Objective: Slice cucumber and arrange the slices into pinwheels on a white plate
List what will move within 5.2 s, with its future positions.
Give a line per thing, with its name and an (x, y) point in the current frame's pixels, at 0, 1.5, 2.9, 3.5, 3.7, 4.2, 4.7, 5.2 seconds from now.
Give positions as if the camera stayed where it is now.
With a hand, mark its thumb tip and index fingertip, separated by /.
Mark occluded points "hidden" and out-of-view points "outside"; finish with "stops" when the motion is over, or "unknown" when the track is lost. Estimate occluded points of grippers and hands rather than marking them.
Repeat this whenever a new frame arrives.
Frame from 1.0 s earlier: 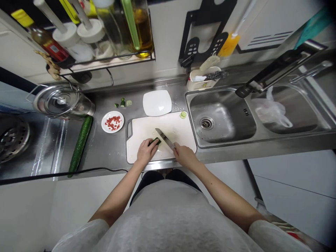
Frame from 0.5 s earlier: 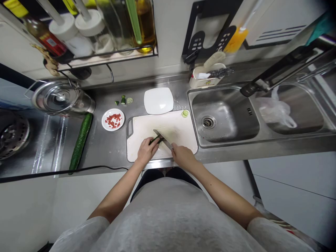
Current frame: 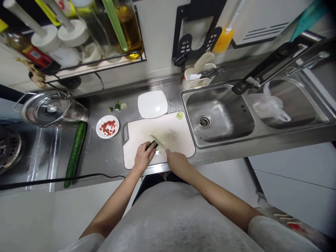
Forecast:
kitchen knife: (163, 147) (163, 145) (163, 146) (177, 143) (179, 145) (178, 145) (181, 142) (174, 142)
cucumber slice: hidden hidden hidden (162, 139) (161, 141) (156, 139) (140, 127) (139, 127)
left hand: (154, 150)/(156, 143) (155, 150)/(156, 143) (155, 150)/(155, 143) (151, 142)/(148, 135) (160, 142)/(159, 138) (158, 139)/(158, 138) (138, 126)/(139, 124) (153, 147)/(155, 142)
right hand: (171, 157)/(168, 155) (171, 156)/(167, 154) (170, 155)/(167, 153) (182, 146)/(179, 139) (182, 146)/(179, 139) (182, 147)/(179, 140) (187, 146)/(184, 140) (179, 147)/(179, 148)

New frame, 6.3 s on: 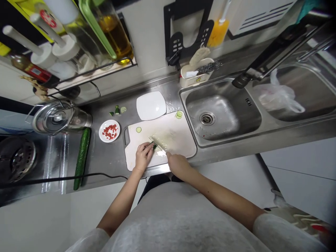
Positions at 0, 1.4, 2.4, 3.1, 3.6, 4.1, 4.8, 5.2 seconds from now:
kitchen knife: (163, 149) (161, 149) (163, 148) (163, 148) (166, 148) (174, 149) (175, 145) (177, 145)
cut cucumber piece: (151, 148) (149, 146) (149, 145) (150, 145) (147, 149) (140, 153) stops
cucumber slice: hidden hidden hidden hidden hidden (155, 142) (137, 132) (141, 129)
left hand: (152, 148)/(154, 144) (151, 148)/(153, 145) (151, 147)/(153, 143) (151, 147)/(153, 143) (150, 147)/(151, 141) (156, 143)/(156, 139) (135, 133)/(135, 131) (138, 130)/(139, 127)
right hand: (172, 160)/(169, 157) (168, 158)/(166, 156) (171, 159)/(167, 157) (170, 157)/(166, 155) (172, 152)/(171, 150) (178, 155)/(175, 146) (182, 153)/(181, 145) (182, 151)/(181, 144)

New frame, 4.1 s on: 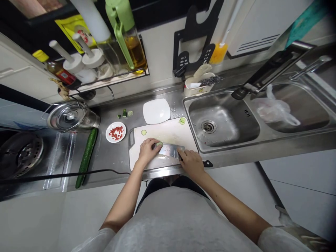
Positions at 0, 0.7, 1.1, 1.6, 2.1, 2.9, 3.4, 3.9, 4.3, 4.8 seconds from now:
kitchen knife: (177, 152) (178, 148) (180, 148) (179, 146) (169, 149) (165, 153) (164, 151) stops
cucumber slice: (159, 144) (142, 134) (146, 132) stops
left hand: (161, 145)/(160, 141) (140, 135)/(140, 133) (143, 132)/(144, 130) (145, 137)/(146, 136) (154, 150)/(157, 145) stops
right hand: (181, 158)/(178, 149) (185, 156)/(183, 149) (185, 155)/(184, 147) (184, 152)/(183, 152) (174, 157)/(174, 157) (173, 163)/(170, 162) (172, 161)/(169, 159) stops

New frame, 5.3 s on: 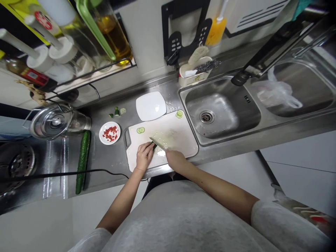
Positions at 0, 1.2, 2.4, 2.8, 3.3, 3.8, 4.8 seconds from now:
kitchen knife: (162, 147) (175, 144) (184, 143) (181, 141) (172, 147) (166, 151) (165, 151)
cucumber slice: hidden (159, 137) (145, 128) stops
left hand: (152, 148)/(155, 143) (147, 142)/(147, 136) (142, 130)/(142, 127) (141, 129)/(141, 128) (149, 148)/(151, 144) (153, 149)/(154, 143) (154, 149)/(154, 144)
right hand: (170, 156)/(167, 155) (181, 150)/(179, 141) (190, 147)/(188, 140) (188, 146)/(186, 140) (175, 151)/(176, 149) (171, 157)/(173, 157) (175, 161)/(171, 159)

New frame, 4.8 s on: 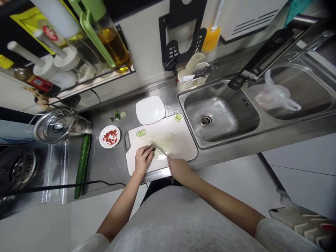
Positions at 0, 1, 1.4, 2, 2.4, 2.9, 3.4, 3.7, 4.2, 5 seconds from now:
kitchen knife: (164, 154) (162, 152) (161, 152) (161, 150) (163, 151) (176, 152) (179, 153) (181, 149) (182, 148) (173, 149)
cucumber slice: hidden hidden hidden hidden hidden (158, 147) (157, 144) (146, 133) stops
left hand: (153, 152)/(153, 147) (152, 151)/(153, 147) (152, 151)/(153, 147) (152, 151)/(153, 146) (152, 151)/(153, 147) (150, 146)/(150, 141) (155, 144)/(155, 143) (143, 135)/(145, 132) (143, 132)/(144, 132) (149, 151)/(151, 147)
right hand: (174, 164)/(170, 162) (171, 162)/(167, 160) (171, 162)/(167, 160) (170, 160)/(166, 159) (170, 158)/(167, 158) (181, 156)/(179, 148) (187, 158)/(183, 150) (189, 155)/(185, 147) (189, 154)/(185, 147) (176, 153)/(177, 154)

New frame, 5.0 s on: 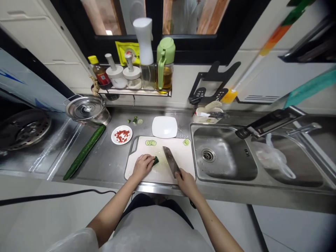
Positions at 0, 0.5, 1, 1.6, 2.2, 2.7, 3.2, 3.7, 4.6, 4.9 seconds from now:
kitchen knife: (175, 168) (167, 168) (166, 168) (164, 169) (163, 167) (164, 167) (163, 165) (163, 163) (162, 165) (169, 166)
right hand: (177, 172)/(177, 174) (172, 177)/(171, 176) (171, 179)/(169, 179) (170, 183)/(167, 178) (170, 180)/(166, 176) (170, 178)/(166, 175) (169, 178)/(165, 174) (169, 176)/(165, 173) (167, 175)/(165, 170) (172, 176)/(171, 173)

